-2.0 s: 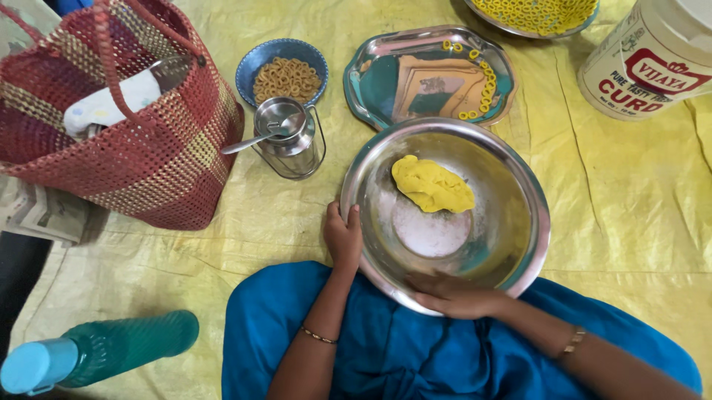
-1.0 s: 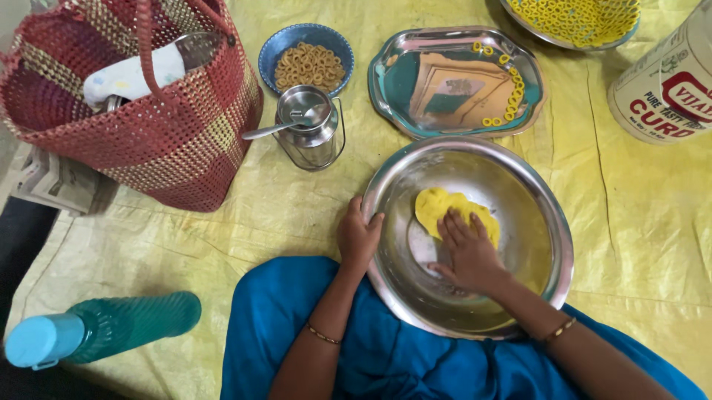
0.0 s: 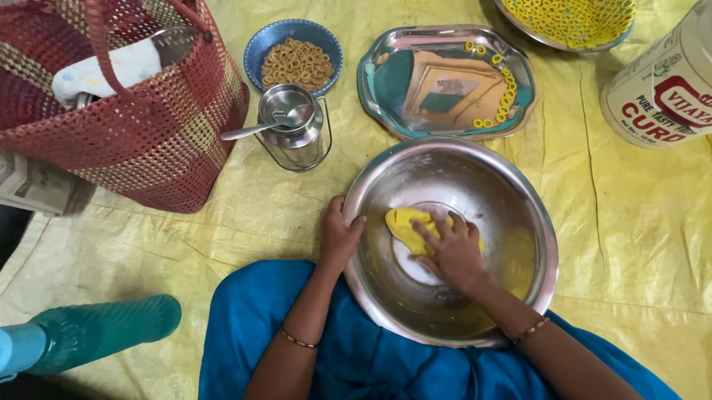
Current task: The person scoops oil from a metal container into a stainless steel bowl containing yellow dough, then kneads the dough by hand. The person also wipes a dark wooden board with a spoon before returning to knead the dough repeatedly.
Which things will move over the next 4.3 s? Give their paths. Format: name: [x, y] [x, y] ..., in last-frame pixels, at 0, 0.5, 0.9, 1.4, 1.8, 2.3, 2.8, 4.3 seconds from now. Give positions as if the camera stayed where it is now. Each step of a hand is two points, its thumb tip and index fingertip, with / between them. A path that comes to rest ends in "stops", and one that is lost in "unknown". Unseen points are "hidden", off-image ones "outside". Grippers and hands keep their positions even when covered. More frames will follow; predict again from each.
yellow dough lump: [432, 231] [426, 210] [434, 239] [409, 266] [435, 275] [416, 263] [384, 253] [410, 227]
right hand: [415, 260]/[416, 223] [424, 217]/[433, 190] [434, 258]/[431, 226] [428, 307]/[440, 247] [460, 307]/[460, 259] [414, 270]/[426, 223] [373, 275]/[380, 232] [391, 223]/[399, 197]

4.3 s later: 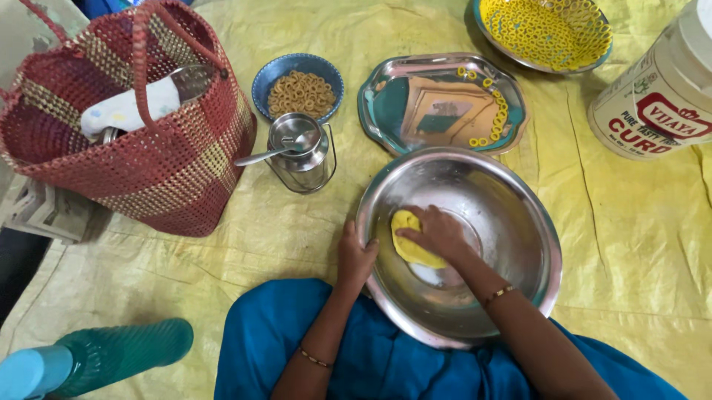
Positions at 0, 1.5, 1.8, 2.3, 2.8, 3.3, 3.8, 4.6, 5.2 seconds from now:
yellow dough lump: [418, 239] [408, 211] [413, 294] [459, 227] [451, 217] [443, 272] [443, 268] [451, 240] [437, 228]
left hand: [376, 240]/[361, 223] [382, 238]/[361, 217] [370, 227]/[359, 220] [377, 228]/[363, 218] [374, 229]/[364, 217] [374, 230]/[360, 212] [377, 230]/[364, 215] [384, 229]/[370, 215] [385, 233]/[365, 209]
right hand: [399, 235]/[406, 210] [399, 203]/[413, 182] [402, 299]/[392, 269] [446, 229]/[449, 205] [435, 230]/[425, 204] [401, 289]/[400, 251] [404, 261]/[415, 243] [448, 256]/[453, 237] [433, 243]/[436, 209]

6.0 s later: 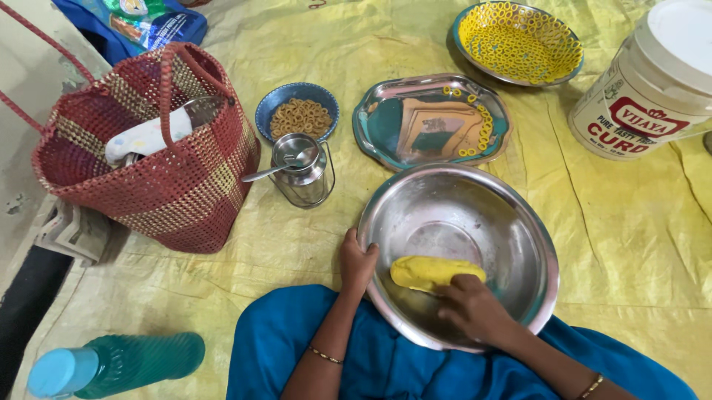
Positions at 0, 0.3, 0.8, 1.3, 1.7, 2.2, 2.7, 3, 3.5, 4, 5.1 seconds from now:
yellow dough lump: [437, 273] [436, 279] [431, 267] [440, 249] [437, 265] [443, 240] [447, 275] [443, 269] [449, 254] [448, 259] [480, 256]
right hand: [444, 316]/[441, 284] [427, 296]/[424, 260] [408, 272]/[409, 241] [424, 276]/[416, 241] [403, 283]/[397, 248] [417, 226]/[420, 207] [413, 298]/[407, 258] [401, 270]/[406, 249] [431, 219]/[429, 220] [415, 279]/[414, 246] [499, 218]/[499, 226]

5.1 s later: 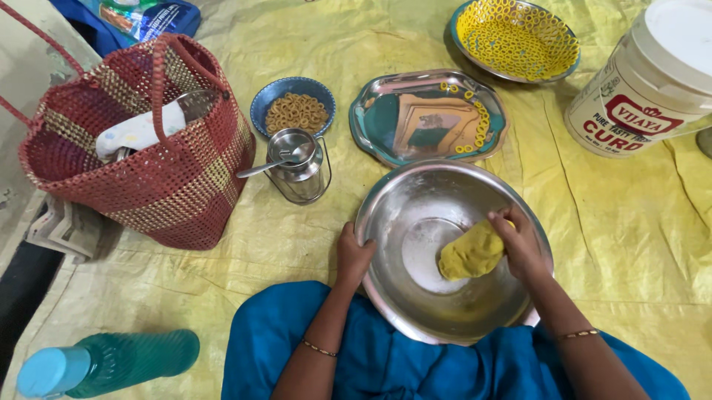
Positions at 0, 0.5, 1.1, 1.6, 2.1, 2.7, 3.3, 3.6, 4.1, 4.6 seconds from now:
yellow dough lump: [473, 251] [465, 260] [455, 246] [457, 237] [455, 267] [429, 259] [426, 262] [436, 244] [443, 250] [428, 225]
right hand: [493, 214]/[492, 221] [462, 296]/[460, 242] [438, 263]/[441, 227] [428, 225]/[443, 213] [441, 300]/[429, 265] [402, 276]/[398, 247] [406, 266]/[400, 245] [419, 233]/[425, 214] [415, 276]/[407, 232] [409, 229]/[412, 202]

